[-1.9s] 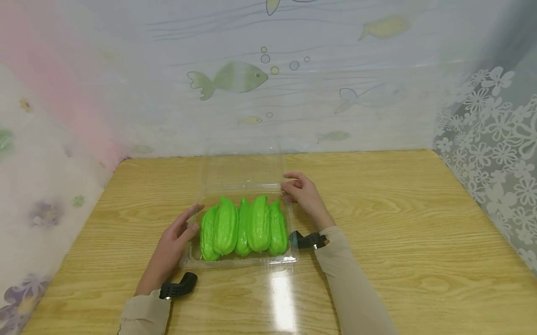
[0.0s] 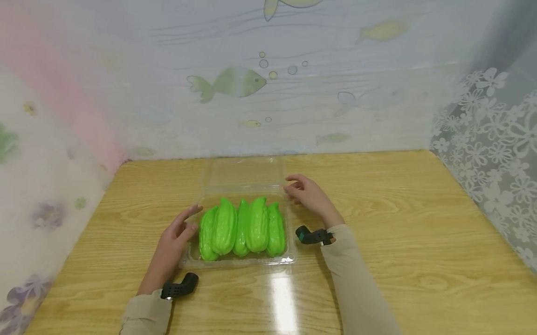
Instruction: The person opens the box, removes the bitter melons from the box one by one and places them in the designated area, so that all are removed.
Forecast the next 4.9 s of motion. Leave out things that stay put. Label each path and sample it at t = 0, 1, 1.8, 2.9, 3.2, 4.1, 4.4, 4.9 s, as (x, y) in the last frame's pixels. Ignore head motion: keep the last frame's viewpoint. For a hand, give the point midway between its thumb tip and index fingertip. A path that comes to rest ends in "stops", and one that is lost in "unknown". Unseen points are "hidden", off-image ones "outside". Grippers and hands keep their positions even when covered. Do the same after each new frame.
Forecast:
green bitter melon: (258, 226) (258, 226) (258, 226) (249, 232) (249, 232) (248, 228) (253, 220) (261, 211)
right hand: (283, 183) (279, 176) (257, 198) (238, 216) (235, 222) (239, 215) (245, 205) (251, 195)

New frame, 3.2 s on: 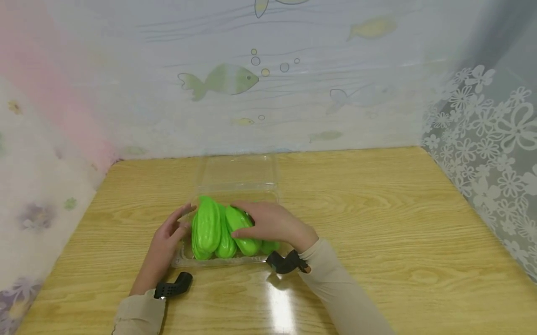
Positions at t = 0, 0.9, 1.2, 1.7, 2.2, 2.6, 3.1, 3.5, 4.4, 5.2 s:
green bitter melon: (243, 230) (242, 226) (246, 218) (255, 209) (264, 202) (274, 198) (284, 191) (289, 190) (296, 191) (298, 195)
right hand: (229, 220) (232, 214) (238, 203) (244, 193) (254, 184) (264, 180) (275, 173) (281, 174) (289, 176) (292, 180)

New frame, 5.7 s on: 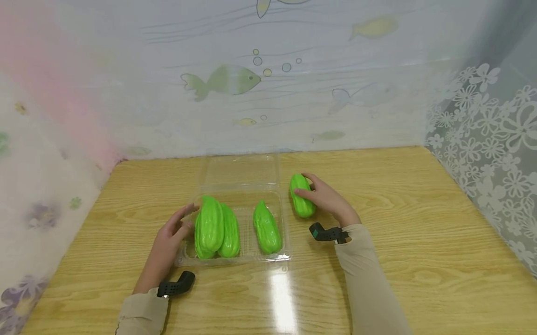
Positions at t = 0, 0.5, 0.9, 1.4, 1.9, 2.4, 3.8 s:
right hand: (296, 181) (298, 180) (296, 180) (298, 181) (298, 183) (296, 186) (299, 166)

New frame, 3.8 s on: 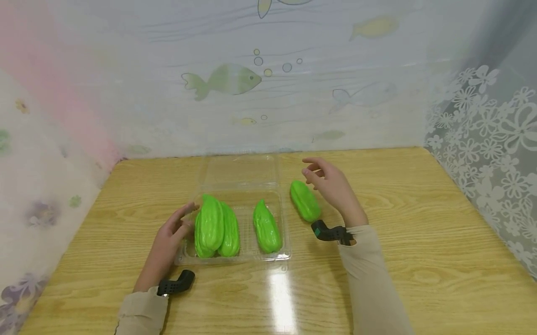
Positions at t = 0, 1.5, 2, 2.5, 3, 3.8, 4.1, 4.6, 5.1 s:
green bitter melon: (267, 228) (267, 228) (267, 228) (262, 232) (259, 233) (260, 211) (267, 202) (272, 196) (285, 187)
right hand: (299, 165) (260, 194) (253, 208) (248, 222) (250, 224) (253, 201) (260, 193) (267, 186) (281, 178)

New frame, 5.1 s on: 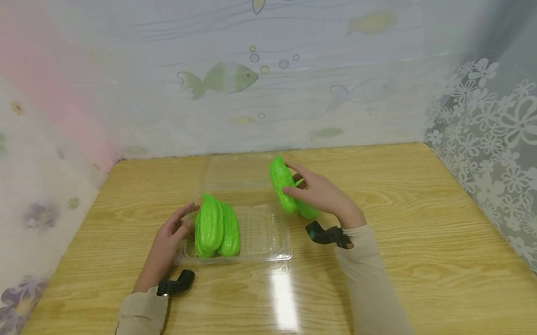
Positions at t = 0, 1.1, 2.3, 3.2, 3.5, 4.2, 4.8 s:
green bitter melon: (284, 185) (308, 179) (324, 188) (329, 189) (333, 187) stops
left hand: (191, 212) (191, 212) (192, 214) (190, 204) stops
right hand: (279, 176) (305, 169) (321, 179) stops

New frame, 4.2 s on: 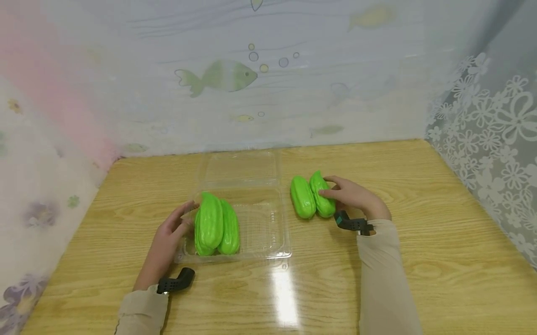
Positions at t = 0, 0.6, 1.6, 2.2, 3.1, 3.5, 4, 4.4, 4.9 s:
green bitter melon: (211, 221) (211, 221) (211, 221) (211, 221) (211, 221) (211, 221) (211, 221) (211, 221) (211, 238)
left hand: (191, 210) (191, 210) (192, 217) (192, 217) (193, 223) stops
right hand: (318, 185) (320, 185) (330, 168) (311, 164) (259, 178) (232, 199) (210, 220) (204, 233) (204, 240)

